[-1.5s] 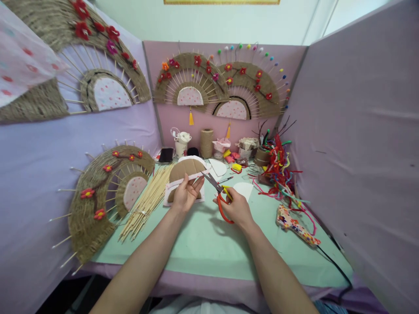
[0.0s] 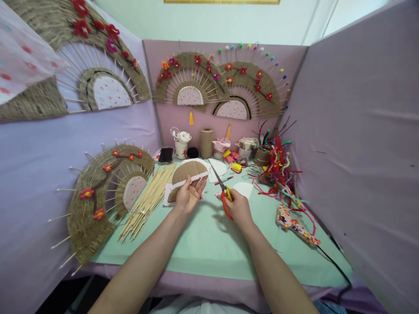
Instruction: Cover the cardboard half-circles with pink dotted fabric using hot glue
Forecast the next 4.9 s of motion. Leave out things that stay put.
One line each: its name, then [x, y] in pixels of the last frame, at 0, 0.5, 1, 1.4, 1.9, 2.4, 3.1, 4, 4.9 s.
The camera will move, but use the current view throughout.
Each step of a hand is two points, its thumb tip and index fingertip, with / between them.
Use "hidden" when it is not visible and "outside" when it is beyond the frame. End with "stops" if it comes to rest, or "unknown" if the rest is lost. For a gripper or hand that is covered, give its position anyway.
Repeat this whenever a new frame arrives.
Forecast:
cardboard half-circle with pink dotted fabric: [189, 173] [203, 176] [203, 186] [205, 189] [205, 192] [205, 190] [203, 182] [220, 211] [211, 194]
scissors with red and yellow handles: [224, 190] [240, 186] [226, 189] [226, 189] [227, 189] [235, 184] [235, 195] [242, 199] [242, 199]
left hand: [189, 175]/[197, 172] [201, 182]/[201, 177] [199, 181]/[200, 173] [202, 184]/[204, 176] [202, 186]/[205, 179] [201, 184]/[203, 177] [196, 179]/[195, 172] [216, 194]/[218, 192] [208, 188]/[214, 188]
right hand: [220, 194]/[225, 199] [235, 184]/[237, 192] [221, 195]/[226, 193] [222, 195]/[228, 193] [222, 194]/[230, 194] [229, 189]/[234, 195] [239, 201]/[242, 200] [222, 196]/[220, 195] [230, 186]/[227, 187]

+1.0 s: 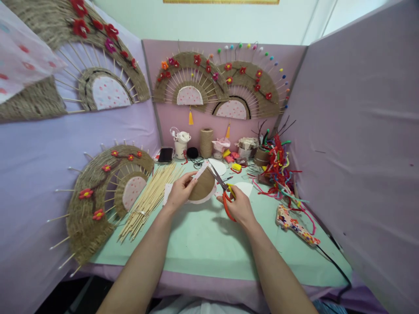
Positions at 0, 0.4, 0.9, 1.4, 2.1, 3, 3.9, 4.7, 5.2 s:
cardboard half-circle with pink dotted fabric: [202, 186] [204, 189] [205, 192] [205, 190] [203, 182] [220, 211] [211, 194] [196, 179] [196, 178]
scissors with red and yellow handles: [226, 189] [225, 189] [227, 189] [234, 184] [235, 195] [242, 199] stops
left hand: [198, 181]/[199, 173] [201, 183]/[203, 176] [202, 186]/[205, 179] [201, 184]/[203, 177] [195, 179]/[195, 172] [216, 194]/[218, 192] [207, 188]/[214, 188] [193, 175]/[199, 172] [194, 175]/[200, 172]
right hand: [221, 195]/[226, 193] [221, 195]/[227, 193] [221, 194]/[229, 194] [229, 189]/[234, 195] [239, 201]/[242, 200] [222, 196]/[220, 195] [230, 186]/[227, 187] [226, 188]/[225, 194] [263, 201]/[261, 202]

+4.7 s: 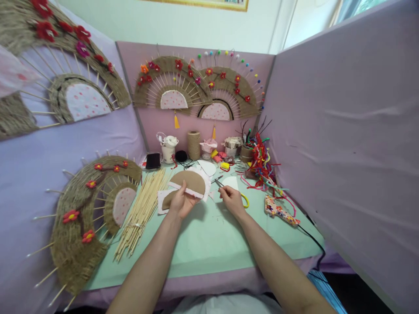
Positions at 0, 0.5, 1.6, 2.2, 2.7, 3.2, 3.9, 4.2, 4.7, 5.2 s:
cardboard half-circle with pink dotted fabric: [190, 183] [190, 183] [189, 181] [193, 182] [195, 184] [195, 184] [196, 185] stops
floral patterned hot glue gun: [280, 212] hidden hidden [232, 208] [229, 212] [229, 211] [229, 213] [229, 213] [230, 211] [232, 210]
left hand: [187, 180]/[192, 177] [188, 180]/[193, 176] [185, 179]/[191, 174] [190, 181]/[195, 177] [194, 182]/[196, 183] [195, 183]/[196, 184] [195, 182]/[197, 184] [195, 183]/[197, 184] [196, 183]/[198, 186] [197, 183]/[200, 183]
right hand: [220, 188]/[219, 193] [253, 196]/[251, 197] unknown

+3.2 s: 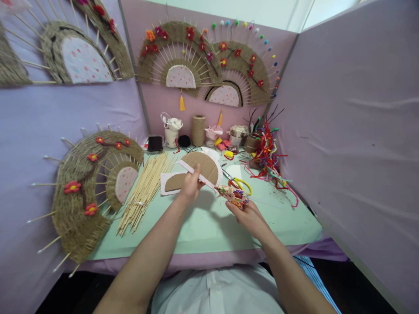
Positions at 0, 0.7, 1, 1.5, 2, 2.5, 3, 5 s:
cardboard half-circle with pink dotted fabric: [201, 167] [202, 167] [203, 167] [203, 167] [205, 168] [206, 168] [206, 169] [212, 175]
floral patterned hot glue gun: [234, 195] [234, 197] [234, 197] [235, 195] [238, 194] [239, 193] [239, 192] [245, 191]
left hand: [202, 165]/[202, 167] [202, 164]/[203, 167] [202, 164]/[203, 167] [202, 165]/[203, 169] [204, 165]/[206, 166] [206, 166]/[208, 166] [206, 166]/[208, 167] [211, 171]/[213, 170]
right hand: [228, 202]/[229, 209] [228, 203]/[228, 210] [228, 203]/[229, 211] [229, 202]/[228, 208] [231, 200]/[227, 203] [233, 200]/[229, 202] [232, 199]/[230, 202] [238, 196]/[235, 194]

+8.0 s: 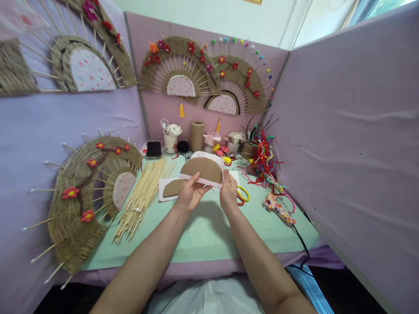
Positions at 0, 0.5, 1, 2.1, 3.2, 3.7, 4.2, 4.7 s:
left hand: [200, 173]/[200, 165] [200, 172]/[197, 165] [201, 173]/[197, 165] [207, 176]/[206, 172] [209, 177]/[206, 169] [210, 177]/[209, 172] [207, 175]/[206, 170] [206, 175]/[205, 170]
right hand: [226, 169]/[216, 173] [228, 171]/[214, 175] [220, 176]/[219, 188] [228, 170]/[224, 178] [221, 177]/[220, 179] [228, 171]/[222, 177] [230, 172]/[222, 181] [222, 176]/[222, 182]

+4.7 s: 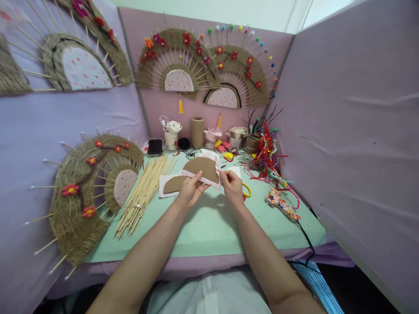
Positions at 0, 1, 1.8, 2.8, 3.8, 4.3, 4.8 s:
right hand: [221, 172]/[221, 178] [218, 176]/[216, 178] [218, 179]/[216, 180] [222, 171]/[223, 181] [216, 174]/[214, 184] [222, 172]/[216, 184] [227, 170]/[220, 179]

